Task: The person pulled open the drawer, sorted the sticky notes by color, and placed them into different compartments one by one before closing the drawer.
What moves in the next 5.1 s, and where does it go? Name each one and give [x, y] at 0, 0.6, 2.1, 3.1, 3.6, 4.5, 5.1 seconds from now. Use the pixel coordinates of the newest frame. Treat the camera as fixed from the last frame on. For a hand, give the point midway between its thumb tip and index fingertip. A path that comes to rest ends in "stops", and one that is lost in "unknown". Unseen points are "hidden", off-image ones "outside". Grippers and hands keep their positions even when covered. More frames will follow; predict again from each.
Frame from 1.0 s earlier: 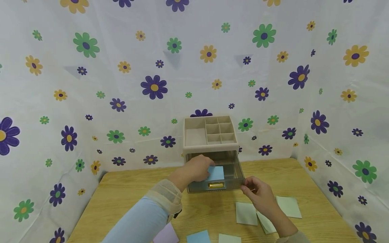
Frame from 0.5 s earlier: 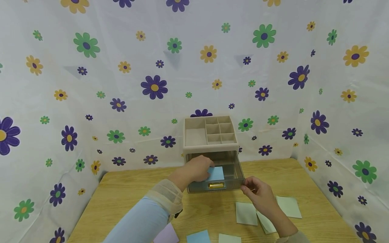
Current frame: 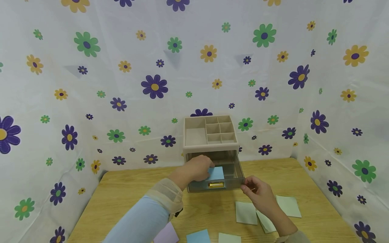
left hand: [205, 167] [205, 161] [188, 221] [191, 231] stops

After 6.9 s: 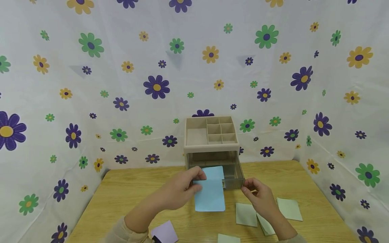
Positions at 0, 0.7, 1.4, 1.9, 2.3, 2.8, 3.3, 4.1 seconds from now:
blue sticky note pad: [209, 196] [212, 163] [213, 166] [213, 168] [213, 170] [213, 171] [213, 172] [214, 174]
left hand: [197, 180] [201, 152] [203, 154] [204, 158] [203, 161] [204, 161] [204, 164] [204, 167]

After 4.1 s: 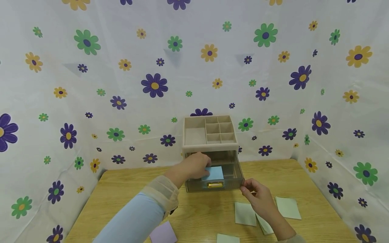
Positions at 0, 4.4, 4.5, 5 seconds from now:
blue sticky note pad with creased corner: hidden [252, 239] [250, 238] [237, 226]
left hand: [203, 167] [236, 236] [235, 234] [224, 213]

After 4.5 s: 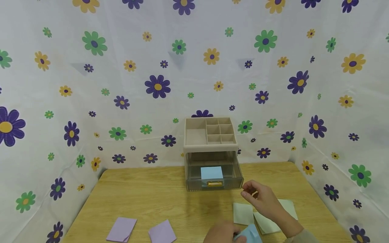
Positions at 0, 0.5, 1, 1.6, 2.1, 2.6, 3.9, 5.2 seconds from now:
blue sticky note pad with creased corner: [249, 236] [236, 223] [222, 198] [213, 169] [212, 163] [212, 166] [213, 170] [214, 171]
left hand: [234, 232] [224, 211] [210, 186] [205, 156] [205, 148] [206, 154] [205, 164] [205, 167]

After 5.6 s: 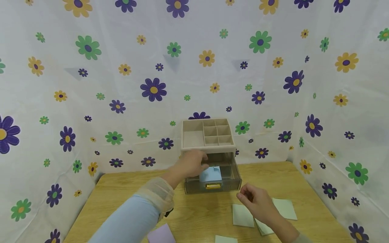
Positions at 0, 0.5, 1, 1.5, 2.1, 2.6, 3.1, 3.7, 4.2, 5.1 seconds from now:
translucent top drawer with gold handle: [211, 178] [211, 178] [211, 178] [212, 177] [212, 177] [212, 176] [213, 174] [212, 172] [211, 167] [210, 160]
left hand: [201, 160] [190, 141] [191, 149] stops
right hand: [229, 191] [210, 198] [205, 190] [206, 185] [206, 184] [206, 183] [208, 180] [206, 176] [205, 171] [202, 161]

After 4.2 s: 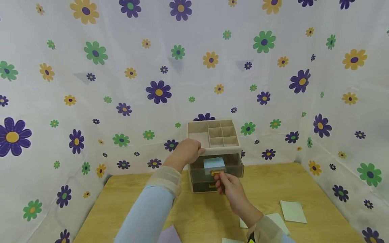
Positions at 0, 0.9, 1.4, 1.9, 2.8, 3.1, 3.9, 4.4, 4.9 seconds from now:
translucent top drawer with gold handle: [216, 168] [215, 161] stops
translucent middle drawer with gold handle: hidden [212, 175] [212, 175] [212, 175] [213, 174] [213, 174] [214, 177] [214, 180] [215, 183]
right hand: [210, 172] [207, 162] [206, 160] [205, 166] [206, 172] [206, 172] [208, 177] [208, 180] [209, 186]

